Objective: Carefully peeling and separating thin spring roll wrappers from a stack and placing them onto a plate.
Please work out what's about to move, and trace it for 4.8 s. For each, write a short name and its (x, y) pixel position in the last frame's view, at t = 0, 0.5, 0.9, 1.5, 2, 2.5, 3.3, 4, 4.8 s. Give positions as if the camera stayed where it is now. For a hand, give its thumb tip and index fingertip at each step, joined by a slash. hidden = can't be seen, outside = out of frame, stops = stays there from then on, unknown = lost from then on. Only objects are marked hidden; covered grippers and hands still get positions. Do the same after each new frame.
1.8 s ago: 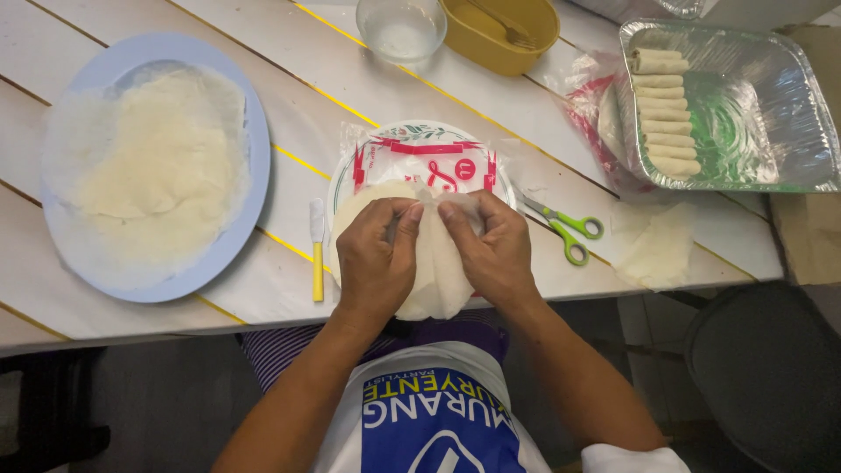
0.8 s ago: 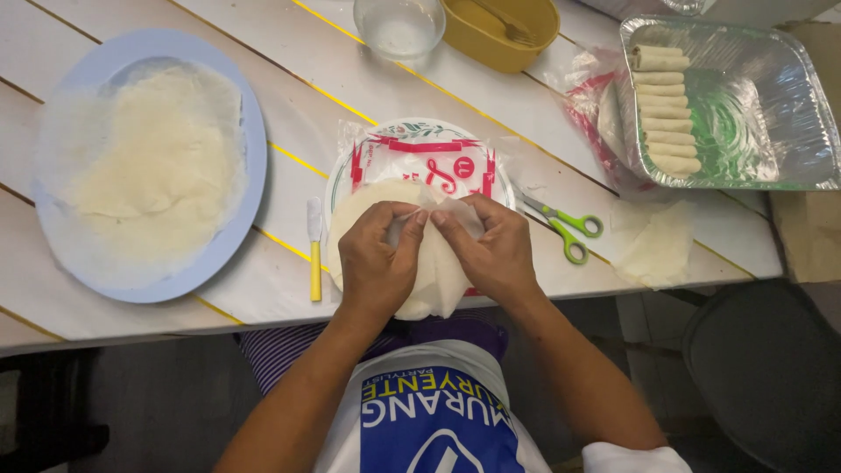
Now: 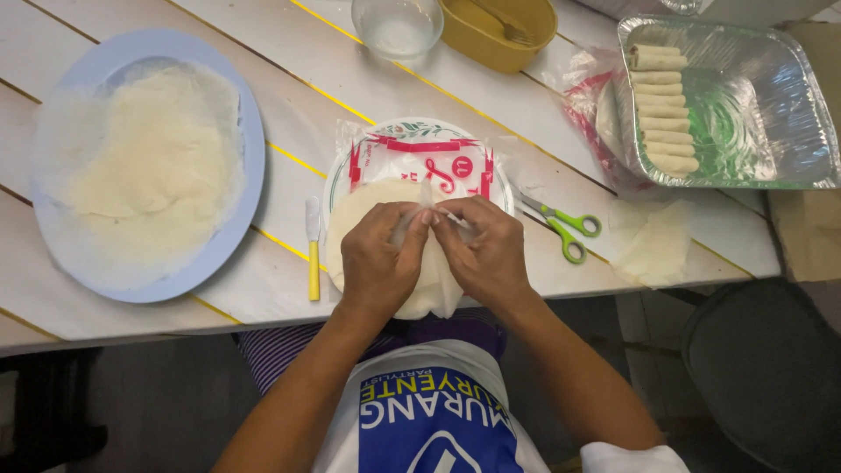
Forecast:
right hand: (433, 212)/(433, 211) (448, 210)/(442, 212) (455, 216)/(449, 215) (453, 199)/(451, 203) (449, 204)/(446, 212) (465, 204)/(458, 210) (445, 202)/(436, 207) (439, 208)/(435, 205) (438, 219)/(433, 219)

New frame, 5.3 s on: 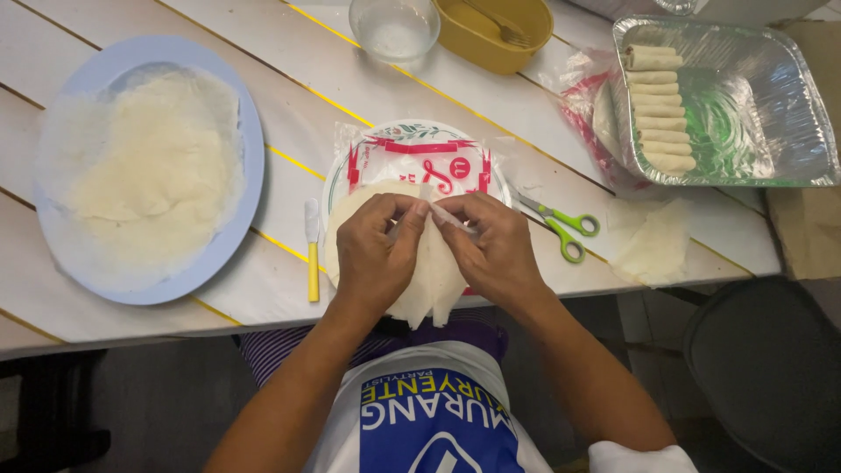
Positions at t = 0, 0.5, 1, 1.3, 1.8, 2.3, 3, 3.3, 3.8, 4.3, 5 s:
left hand: (418, 199)/(423, 208) (420, 200)/(424, 217) (416, 202)/(420, 218) (430, 212)/(423, 216) (411, 205)/(415, 214) (424, 219)/(422, 217) (411, 221)/(410, 237) (403, 220)/(403, 236) (419, 235)/(406, 229) (413, 242)/(400, 224) (424, 223)/(418, 235)
right hand: (438, 213)/(429, 207) (439, 208)/(432, 210) (450, 205)/(441, 216) (445, 203)/(435, 219) (450, 205)/(440, 218) (432, 229)/(429, 227) (430, 232)/(434, 236) (425, 255)/(431, 234) (424, 252)/(429, 232) (435, 253)/(436, 228) (437, 252)/(438, 238)

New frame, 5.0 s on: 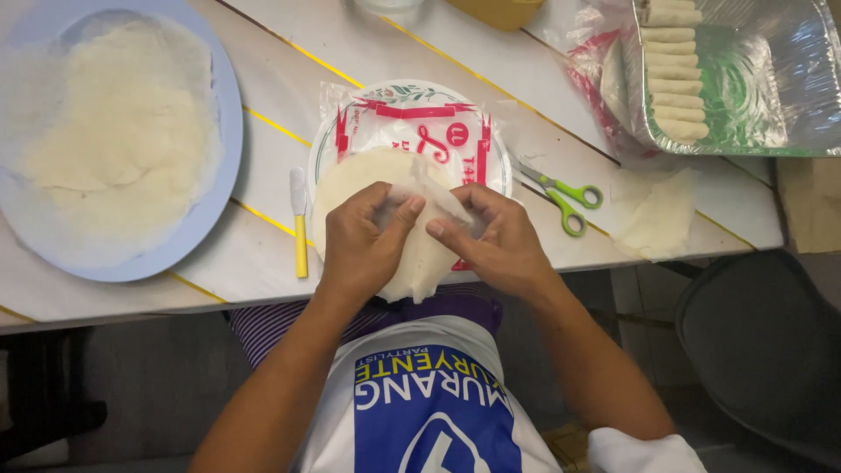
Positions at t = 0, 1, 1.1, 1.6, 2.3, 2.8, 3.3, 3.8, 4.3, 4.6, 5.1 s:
thin translucent spring roll wrapper: (420, 235) (422, 241) (423, 241) (422, 246) (425, 247) (422, 247) stops
left hand: (420, 195)/(414, 208) (411, 198)/(404, 198) (417, 196)/(407, 198) (408, 200)/(406, 199) (417, 205)/(412, 191) (409, 206)/(410, 203) (413, 199)/(414, 201) (404, 198)/(407, 202) (411, 200)/(412, 201) (408, 205)/(413, 204) (415, 208)/(406, 201)
right hand: (434, 227)/(435, 212) (432, 202)/(424, 205) (430, 201)/(423, 207) (436, 202)/(429, 204) (431, 200)/(418, 199) (438, 195)/(426, 204) (425, 199)/(419, 202) (434, 198)/(426, 209) (425, 202)/(421, 207) (425, 196)/(417, 200) (428, 202)/(421, 209)

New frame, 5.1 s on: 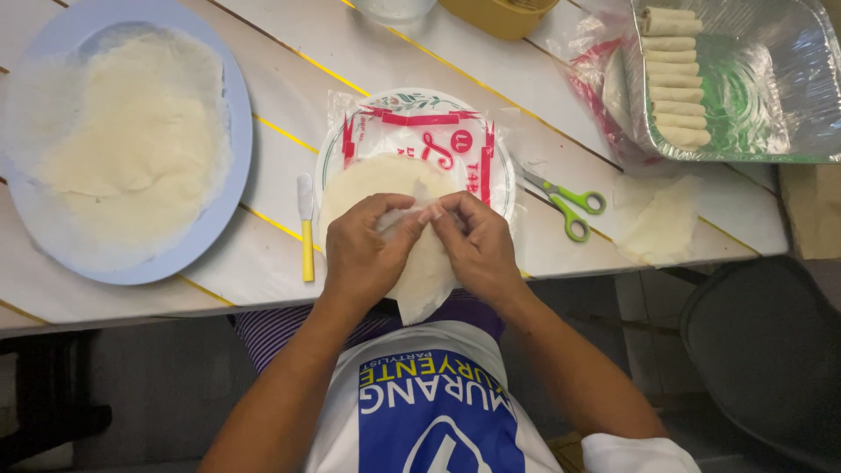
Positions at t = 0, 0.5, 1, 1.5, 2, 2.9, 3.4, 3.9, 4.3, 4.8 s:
left hand: (420, 212)/(412, 205) (417, 200)/(415, 213) (388, 193)/(393, 213) (413, 201)/(398, 200) (419, 199)/(418, 209) (421, 201)/(413, 206) (408, 191)/(406, 206) (395, 193)/(397, 209) (403, 193)/(401, 209) (416, 214)/(402, 206)

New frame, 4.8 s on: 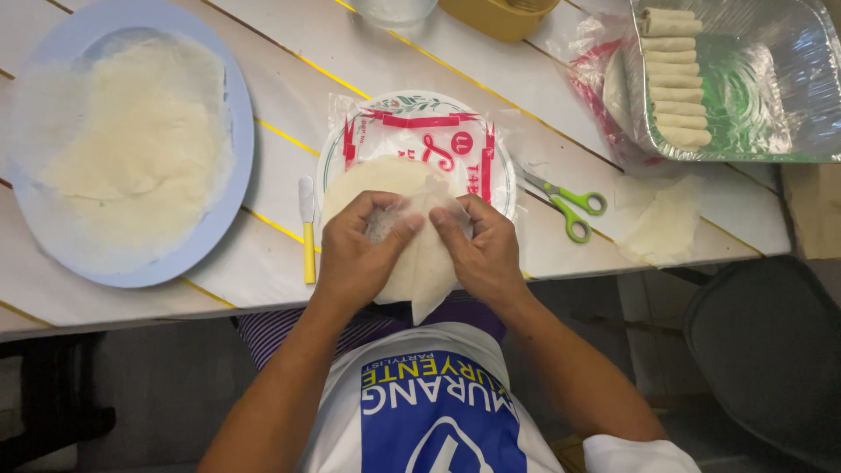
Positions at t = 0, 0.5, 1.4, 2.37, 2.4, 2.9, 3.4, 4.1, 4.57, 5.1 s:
thin translucent spring roll wrapper: (420, 248) (420, 250) (420, 250) (417, 225) (417, 224) (411, 211) (413, 222) stops
left hand: (416, 216)/(402, 208) (413, 236)/(396, 203) (410, 223)/(402, 208) (423, 184)/(415, 178) (424, 181)/(415, 176) (418, 168)/(414, 166) (409, 201)/(411, 179) (409, 201)/(411, 193) (410, 205)/(410, 192) (410, 207)/(412, 199)
right hand: (433, 207)/(436, 221) (417, 238)/(430, 225) (423, 240)/(431, 227) (436, 180)/(438, 185) (435, 178)/(437, 184) (430, 190)/(431, 187) (433, 202)/(426, 201) (433, 207)/(430, 207) (425, 206)/(427, 205) (420, 214)/(427, 214)

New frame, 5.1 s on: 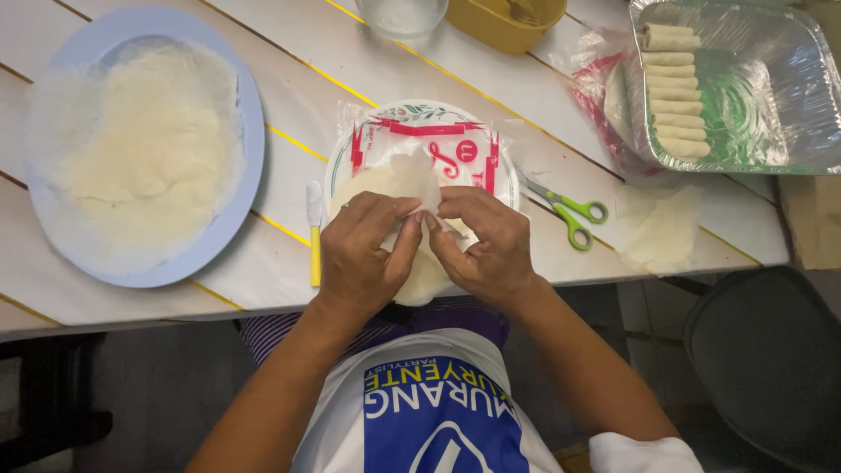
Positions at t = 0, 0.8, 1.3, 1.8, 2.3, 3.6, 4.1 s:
left hand: (417, 211)/(419, 203) (414, 209)/(415, 198) (411, 201)/(409, 200) (409, 198)/(410, 194) (415, 197)/(413, 188) (419, 198)/(420, 201) (402, 195)/(406, 203)
right hand: (427, 218)/(434, 218) (425, 207)/(423, 198) (437, 212)/(430, 202) (426, 205)/(422, 202) (428, 203)/(424, 200) (426, 210)/(432, 209) (438, 202)/(437, 208)

